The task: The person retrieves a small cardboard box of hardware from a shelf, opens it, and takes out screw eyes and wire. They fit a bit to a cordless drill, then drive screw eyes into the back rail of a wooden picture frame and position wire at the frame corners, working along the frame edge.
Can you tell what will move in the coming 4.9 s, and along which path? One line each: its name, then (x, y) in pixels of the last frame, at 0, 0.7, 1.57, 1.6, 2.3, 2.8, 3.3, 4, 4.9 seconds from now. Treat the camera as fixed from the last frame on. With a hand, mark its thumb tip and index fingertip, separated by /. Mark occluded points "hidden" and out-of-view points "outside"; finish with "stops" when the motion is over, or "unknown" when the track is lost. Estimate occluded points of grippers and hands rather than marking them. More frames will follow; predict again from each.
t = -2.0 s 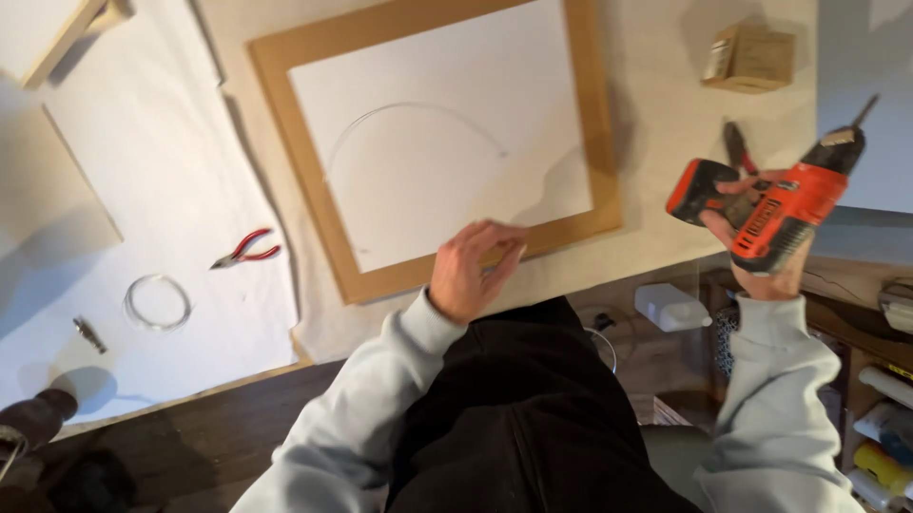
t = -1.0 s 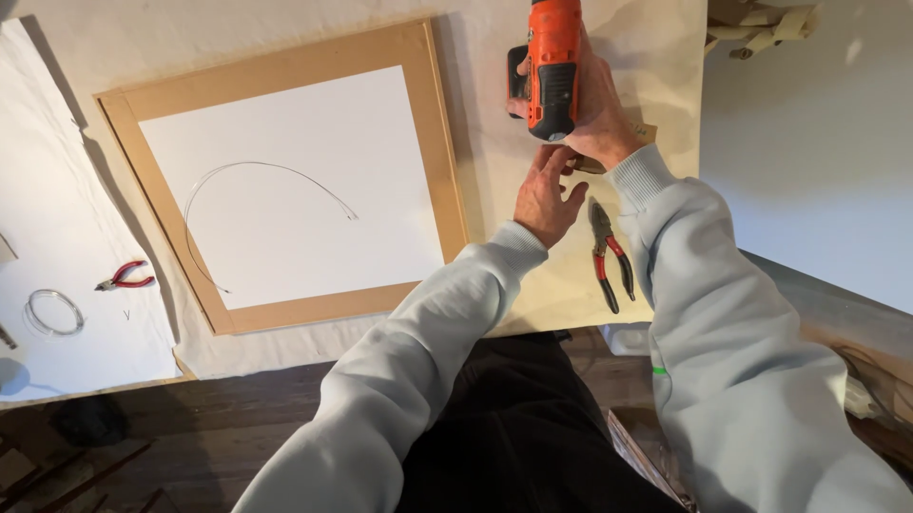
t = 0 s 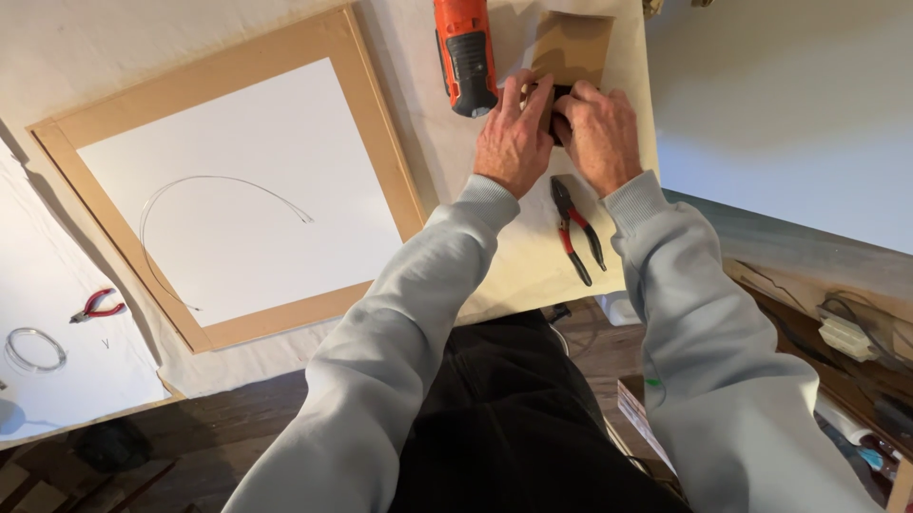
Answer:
small cardboard hardware box: (565, 103) (567, 110) (557, 116) (557, 116) (555, 119) stops
cut length of thin hanging wire: (177, 180) (177, 180) (177, 180) (177, 180) (177, 180) (177, 180) (177, 180) (198, 210) (153, 297)
left hand: (538, 131)/(548, 75) (538, 131)/(541, 81) (523, 193)/(522, 182) (521, 203)/(521, 193) (474, 263)/(479, 254) (408, 278)/(423, 271) (243, 313)/(237, 313) (188, 302)/(190, 307) (72, 493)/outside
right hand: (562, 122)/(559, 110) (572, 120)/(579, 113) (631, 71)/(637, 36) (622, 66)/(629, 34) (558, 162)/(551, 152) (417, 286)/(408, 277) (484, 237)/(485, 229) (488, 239)/(492, 233) (129, 458)/(101, 470)

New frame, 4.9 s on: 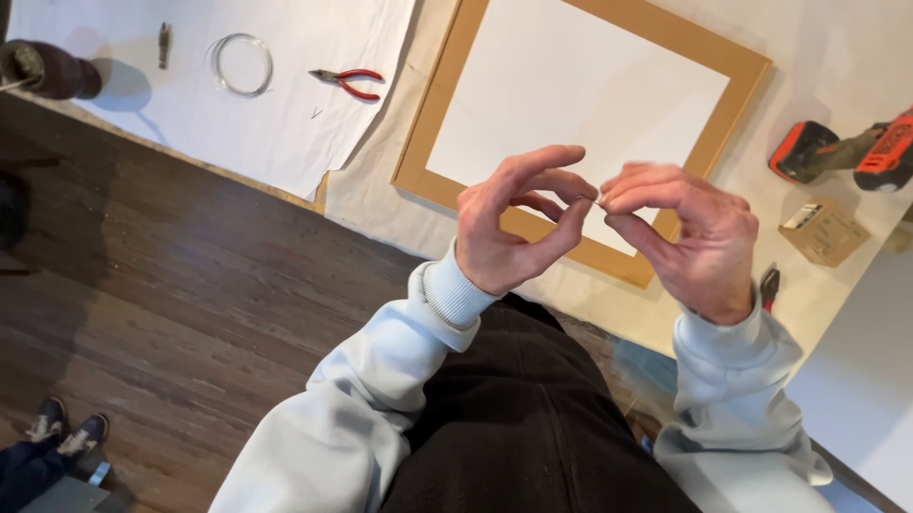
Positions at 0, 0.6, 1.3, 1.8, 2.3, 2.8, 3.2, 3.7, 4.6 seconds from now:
cut length of thin hanging wire: (530, 116) (543, 150) (547, 103) (564, 118) (578, 137) (591, 155) (523, 102) (607, 139) (520, 74)
small metal screw: (601, 202) (586, 213) (608, 226) (604, 232) (590, 224) (538, 212) (515, 211) (542, 191) hidden
left hand: (580, 203)/(575, 147) (573, 232)/(583, 210) (584, 237)/(590, 210) (580, 245)/(583, 227) (569, 238)/(576, 218) (524, 219)/(529, 203) (499, 219)/(510, 184) (526, 206)/(546, 175) (405, 176)/(405, 170)
right hand: (602, 215)/(611, 205) (635, 215)/(647, 210) (626, 220)/(642, 202) (613, 232)/(628, 223) (604, 218)/(599, 211) (558, 203)/(549, 215) (531, 191)/(524, 217) (542, 204)/(550, 195) (450, 186)/(451, 180)

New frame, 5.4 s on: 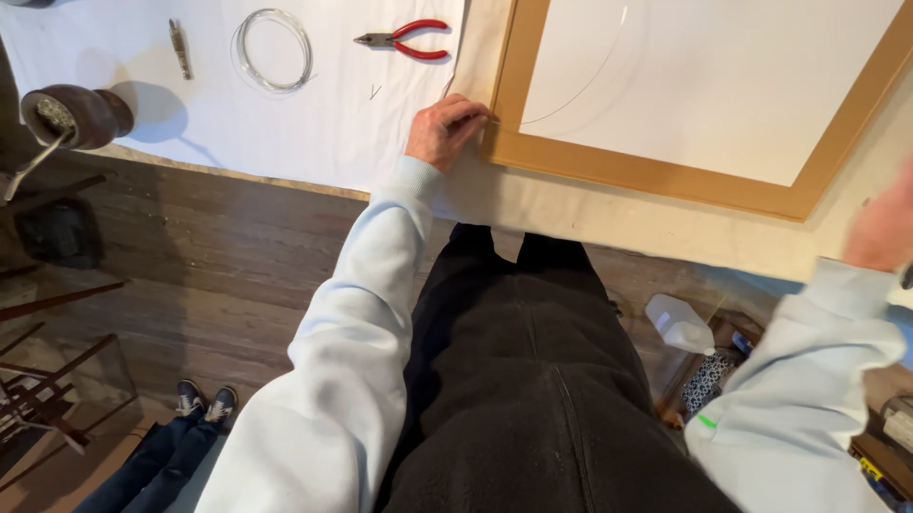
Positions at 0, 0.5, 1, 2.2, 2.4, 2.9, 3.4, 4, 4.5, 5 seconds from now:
orange and black cordless drill: hidden hidden hidden (648, 164) (648, 163) (641, 144) (639, 147) (632, 143) (624, 139) (606, 140)
cut length of thin hanging wire: (605, 64) (624, 22) outside outside outside outside outside outside stops
small metal screw: (492, 118) (517, 103) hidden (470, 116) stops

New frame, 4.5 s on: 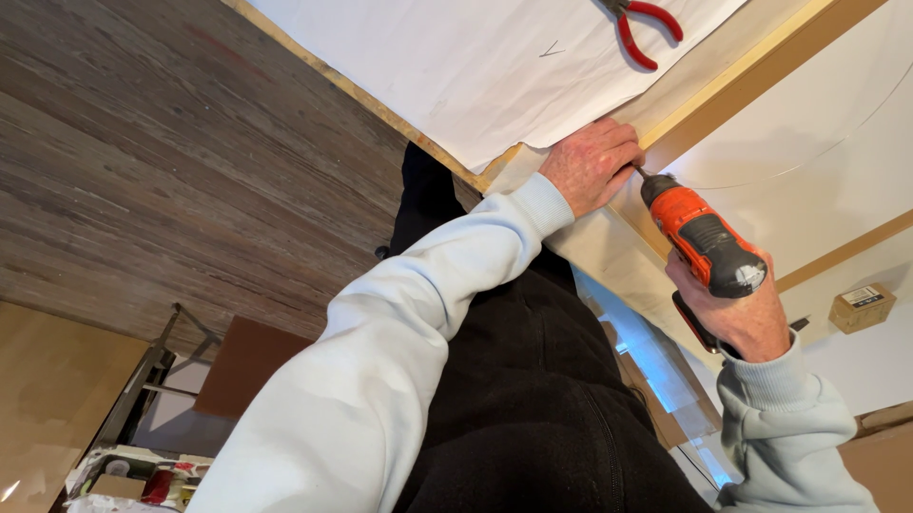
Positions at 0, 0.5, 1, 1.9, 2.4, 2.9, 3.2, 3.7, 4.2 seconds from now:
orange and black cordless drill: (702, 238) (696, 236) (686, 234) outside outside (880, 261) (880, 261) hidden hidden
cut length of thin hanging wire: (830, 147) (830, 142) (845, 141) (818, 128) (831, 159) (845, 191) (691, 309) (671, 303) (697, 314)
small metal screw: (753, 317) (753, 317) (753, 317) (753, 317) (753, 317) (749, 315) (768, 318) (814, 325) (821, 322)
left hand: (630, 172)/(633, 162) (628, 170)/(633, 161) (630, 171)/(634, 162) (650, 171)/(654, 153) (781, 84)/(766, 33) (827, 238)/(846, 216) (793, 294)/(812, 274) (786, 310)/(786, 297) (785, 319)/(794, 303)
right hand: (674, 263)/(682, 249) (674, 262)/(683, 244) (668, 263)/(677, 214) (903, 320)/outside outside (756, 329)/(762, 324) (754, 324)/(758, 323) (834, 343)/(840, 339) (842, 341)/(846, 339)

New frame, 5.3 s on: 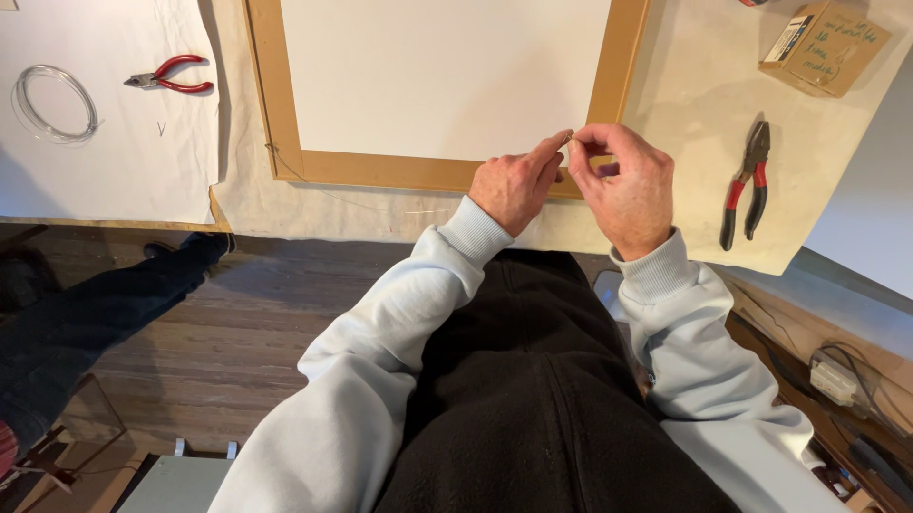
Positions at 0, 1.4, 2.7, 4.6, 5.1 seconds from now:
cut length of thin hanging wire: (422, 211) (429, 210) (444, 192) (434, 174) (431, 177)
small metal screw: (572, 137) (578, 146) (602, 196) (612, 171) (614, 172)
left hand: (557, 163)/(566, 130) (561, 172)/(570, 138) (578, 216)/(591, 198) (607, 175)/(607, 167) (606, 180)/(608, 170)
right hand: (572, 141)/(581, 136) (583, 151)/(590, 152) (604, 199)/(610, 197) unknown

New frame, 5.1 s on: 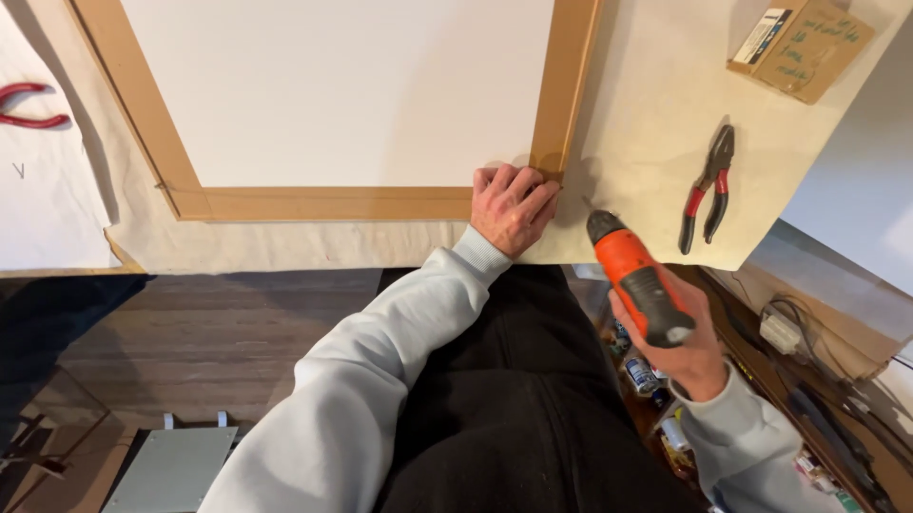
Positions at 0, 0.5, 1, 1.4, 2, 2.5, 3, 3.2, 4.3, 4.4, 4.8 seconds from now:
orange and black cordless drill: (636, 281) (615, 262) (618, 258) stops
cut length of thin hanging wire: (357, 197) (346, 195) (345, 194) (341, 194) (342, 196) (340, 196) (336, 197) stops
right hand: (614, 297)/(622, 277) (594, 283)/(604, 258) (596, 279)/(609, 258) (599, 275)/(609, 247) (604, 274)/(609, 243) (610, 280)/(614, 251) (617, 286)/(620, 253) (617, 281)/(624, 251) (625, 281)/(632, 242) (624, 287)/(629, 238) (626, 277)/(631, 244)

